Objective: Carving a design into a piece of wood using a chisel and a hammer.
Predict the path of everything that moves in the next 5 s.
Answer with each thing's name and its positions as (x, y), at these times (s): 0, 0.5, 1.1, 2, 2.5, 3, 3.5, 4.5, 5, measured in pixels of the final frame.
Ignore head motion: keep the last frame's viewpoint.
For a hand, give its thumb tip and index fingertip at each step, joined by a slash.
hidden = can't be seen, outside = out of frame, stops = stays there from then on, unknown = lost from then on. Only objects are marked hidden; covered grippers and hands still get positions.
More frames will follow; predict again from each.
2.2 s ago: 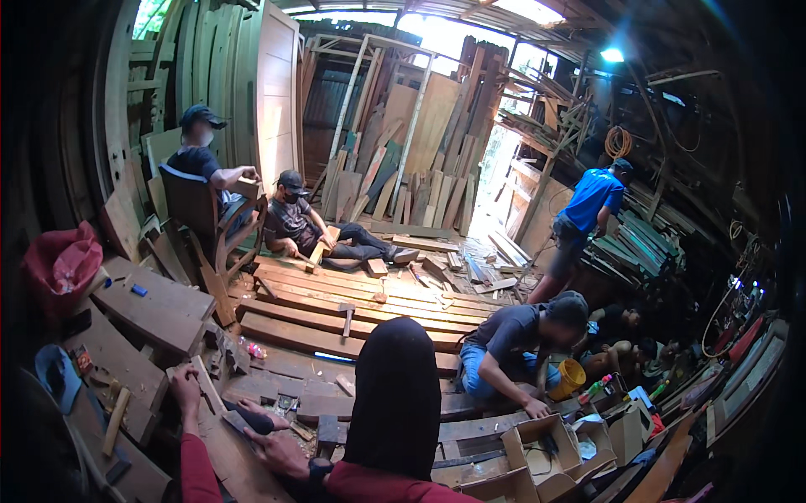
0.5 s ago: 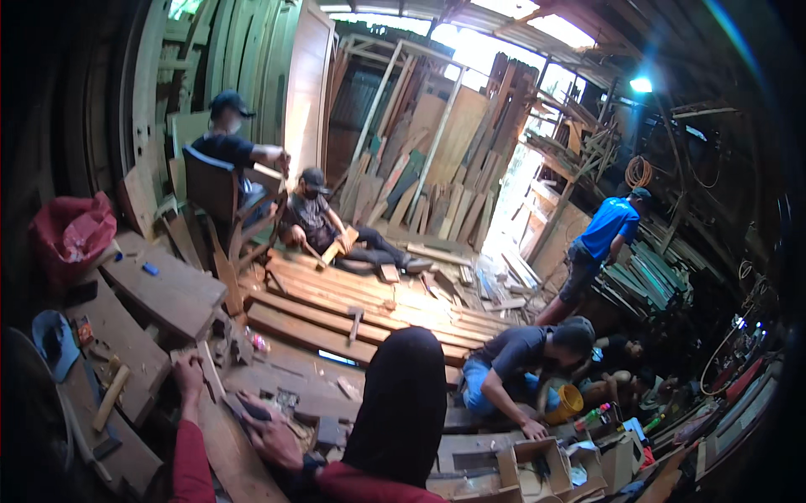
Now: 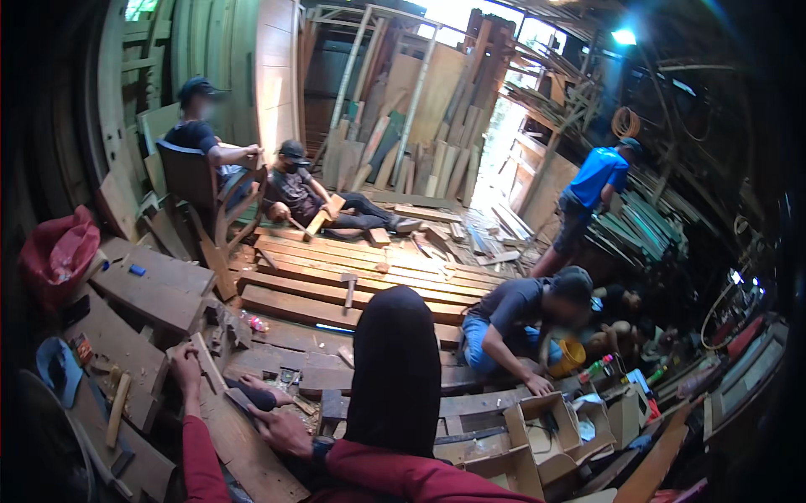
wide flat metal chisel: (239, 399) (247, 390) (238, 397) (252, 406) (234, 386) (238, 389) (232, 384) (229, 391) (227, 395)
notched wooden plank: (230, 434) (235, 426) (231, 431) (250, 438) (242, 436) (240, 437) (236, 436) (227, 440) (223, 447)
right hand: (259, 416)/(250, 401) (259, 414)/(252, 397) (260, 418)/(249, 399) (270, 423)/(259, 407) (256, 414)/(246, 394) (254, 412)/(247, 399) (250, 407)/(242, 389) (243, 412)/(237, 394) (242, 422)/(237, 404)

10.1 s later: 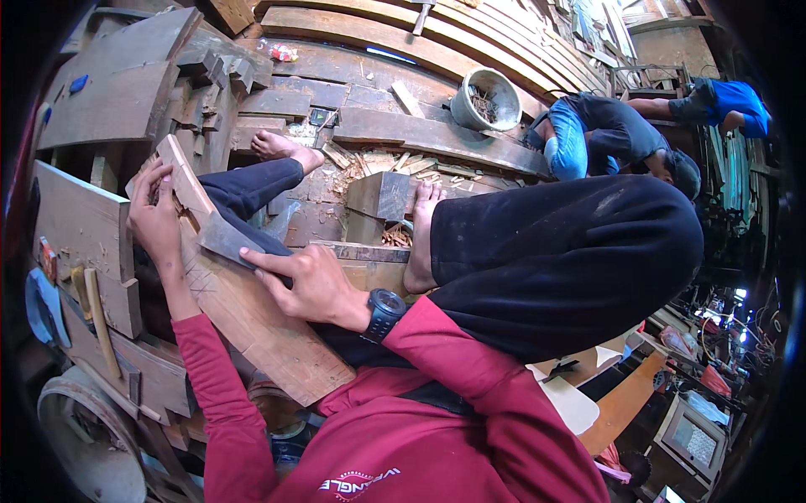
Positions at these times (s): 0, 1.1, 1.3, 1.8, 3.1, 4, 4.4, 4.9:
wide flat metal chisel: (225, 239) (229, 221) (220, 215) (217, 212) (229, 224) (233, 232) (229, 225) (244, 240)
right hand: (265, 274)/(246, 249) (256, 260)/(240, 229) (252, 257)/(236, 224) (270, 258)/(237, 222) (281, 263)/(248, 228) (291, 274)/(253, 239) (283, 269)/(251, 237) (302, 279)/(264, 246)

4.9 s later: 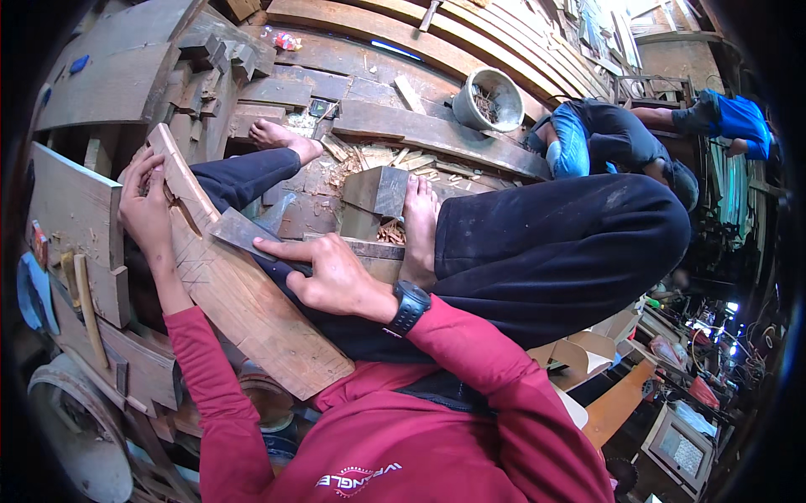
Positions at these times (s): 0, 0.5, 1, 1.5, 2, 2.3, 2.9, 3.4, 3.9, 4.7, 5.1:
wide flat metal chisel: (238, 231) (236, 233) (224, 220) (225, 223) (239, 229) (241, 232) (227, 216) (248, 226) (251, 215) (256, 220) (224, 218)
notched wooden plank: (229, 280) (228, 280) (229, 278) (226, 279) (226, 278) (227, 278) (225, 270) (238, 276) (242, 270) (234, 264) (223, 268)
left hand: (155, 165)/(158, 156) (153, 166)/(155, 157) (157, 163)/(159, 156) (155, 166)/(157, 158) (154, 166)/(155, 157) (153, 167)/(155, 159) (149, 160)/(152, 151) (173, 166)/(172, 160) (181, 153)/(182, 148) (185, 151)/(183, 142) (159, 148)/(162, 140)
right hand: (296, 273)/(258, 238) (279, 267)/(259, 243) (264, 262)/(246, 235) (261, 255)/(246, 235) (273, 257)/(258, 238) (278, 265)/(261, 244) (265, 257)/(249, 232) (285, 247)/(271, 227) (290, 241)/(276, 218) (296, 257)/(277, 226) (264, 257)/(239, 225)

